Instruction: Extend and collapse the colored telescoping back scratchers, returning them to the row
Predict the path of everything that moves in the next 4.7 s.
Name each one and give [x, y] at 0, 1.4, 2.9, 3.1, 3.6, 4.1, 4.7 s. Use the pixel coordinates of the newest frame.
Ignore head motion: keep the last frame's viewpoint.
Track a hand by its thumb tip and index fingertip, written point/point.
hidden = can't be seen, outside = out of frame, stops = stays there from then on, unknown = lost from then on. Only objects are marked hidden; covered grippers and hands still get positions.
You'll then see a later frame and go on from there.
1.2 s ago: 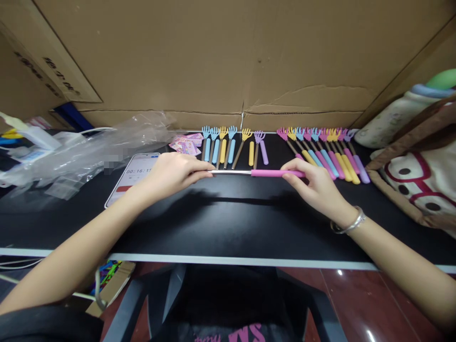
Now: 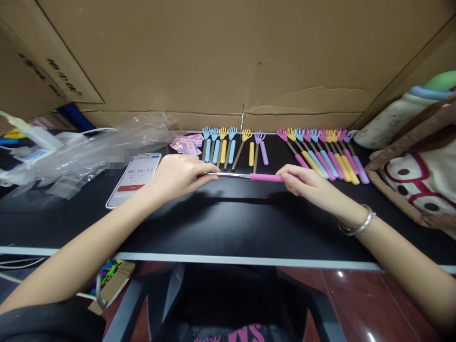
left hand: [216, 174]/[213, 172] [216, 174]/[213, 172] [207, 172]/[199, 174] [208, 172]/[201, 174] [211, 172]/[204, 174] [213, 173]/[204, 174] [216, 174]/[204, 176]
right hand: [278, 175]/[282, 184] [275, 184]/[277, 184] [279, 173]/[280, 179] stops

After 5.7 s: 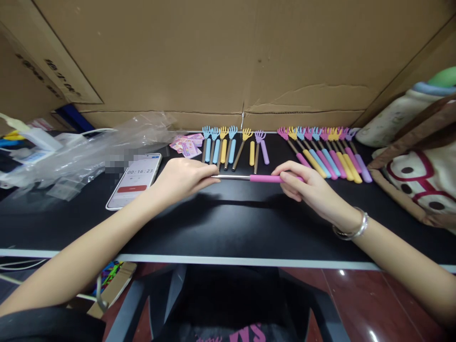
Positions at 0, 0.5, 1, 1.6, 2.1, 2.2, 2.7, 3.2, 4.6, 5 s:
left hand: [219, 177]/[208, 179] [210, 171]/[207, 169] [208, 168]/[204, 168] [214, 170]/[210, 172] [218, 173]/[214, 174] [218, 173]/[214, 174] [216, 177]/[214, 177] [212, 174]/[208, 173] [219, 177]/[216, 175] [214, 177]/[213, 175]
right hand: [279, 174]/[274, 177] [285, 176]/[278, 175] [284, 176]/[283, 178] [285, 177]/[282, 180] [285, 178]/[282, 181] [284, 178]/[282, 181] [280, 181]/[277, 182] [280, 177]/[278, 178] [285, 177]/[284, 179] [276, 174]/[277, 179]

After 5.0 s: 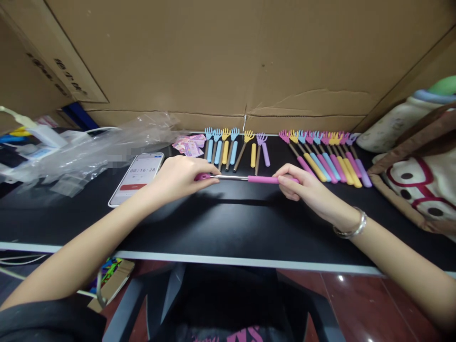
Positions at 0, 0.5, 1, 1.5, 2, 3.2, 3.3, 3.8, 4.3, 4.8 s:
pink telescoping back scratcher: [247, 179] [249, 173] [249, 181] [248, 190] [248, 191] [249, 192] [249, 192] [249, 191] [252, 189] [255, 173]
left hand: [215, 178]/[214, 175] [205, 170]/[208, 167] [208, 180]/[210, 176] [211, 190]/[213, 185] [208, 193]/[212, 185] [210, 197]/[213, 185] [212, 198]/[213, 185] [218, 194]/[222, 186] [215, 189]/[219, 187] [203, 174]/[195, 174]
right hand: [277, 176]/[278, 181] [282, 179]/[288, 176] [282, 189]/[284, 185] [282, 194]/[284, 193] [285, 197]/[287, 194] [290, 197]/[288, 189] [292, 197]/[290, 189] [267, 198]/[262, 186] [265, 194]/[264, 191] [291, 179]/[293, 177]

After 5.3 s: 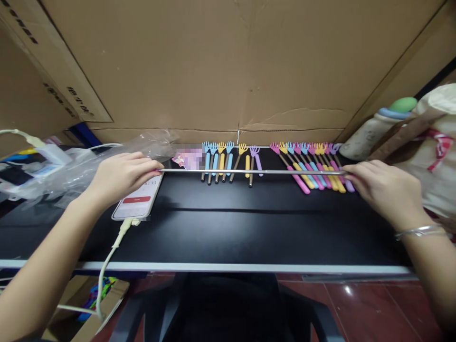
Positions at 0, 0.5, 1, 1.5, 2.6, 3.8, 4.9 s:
pink telescoping back scratcher: [256, 172] [254, 173] [260, 193] [258, 193] [253, 175] [258, 188] [248, 179]
left hand: [162, 171]/[162, 172] [161, 169]/[164, 170] [221, 190]/[214, 193] [232, 191]/[223, 192] [137, 170]/[134, 171] [235, 187]/[225, 188] [128, 176]/[125, 178]
right hand: [341, 178]/[340, 173] [330, 180]/[329, 177] [278, 196]/[279, 198] [256, 194]/[260, 193] [355, 179]/[356, 179] [262, 189]/[272, 190] [345, 185]/[349, 187]

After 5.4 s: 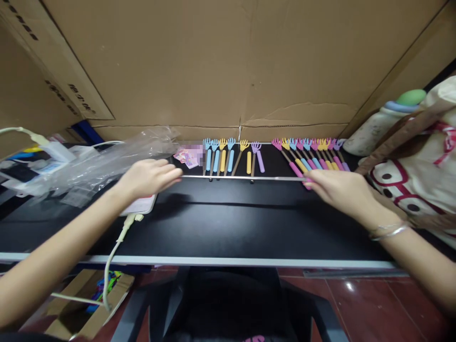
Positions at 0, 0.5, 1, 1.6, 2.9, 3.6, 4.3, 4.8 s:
pink telescoping back scratcher: [251, 178] [255, 193] [251, 167] [253, 169] [254, 197] [252, 172] [253, 171] [260, 180]
left hand: [178, 175]/[171, 178] [229, 192]/[220, 193] [164, 165]/[155, 166] [135, 167]/[130, 168] [225, 195]/[216, 198] [135, 165]/[126, 170] [133, 166]/[125, 172] [225, 184]/[215, 187]
right hand: [307, 180]/[309, 181] [260, 194]/[262, 193] [324, 170]/[325, 166] [360, 175]/[359, 172] [262, 196]/[268, 198] [352, 179]/[355, 177] [355, 177]/[357, 179] [277, 181]/[285, 185]

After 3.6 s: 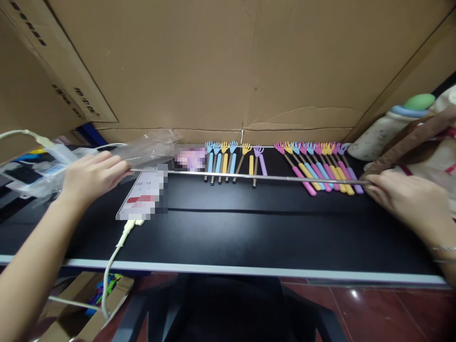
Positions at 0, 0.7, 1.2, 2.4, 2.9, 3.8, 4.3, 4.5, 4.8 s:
pink telescoping back scratcher: [254, 177] [255, 175] [262, 185] [255, 174] [255, 173] [261, 184] [254, 173] [254, 178] [255, 178]
left hand: [136, 168]/[127, 173] [134, 169]/[126, 175] [226, 189]/[216, 192] [137, 165]/[126, 169] [152, 168]/[151, 168] [221, 179]/[215, 183] [136, 167]/[132, 171] [139, 171]/[137, 173] [146, 173]/[149, 175]
right hand: [357, 185]/[360, 183] [360, 183]/[362, 185] [280, 186]/[288, 191] [359, 184]/[359, 183] [346, 180]/[346, 181] [279, 185]/[288, 188] unknown

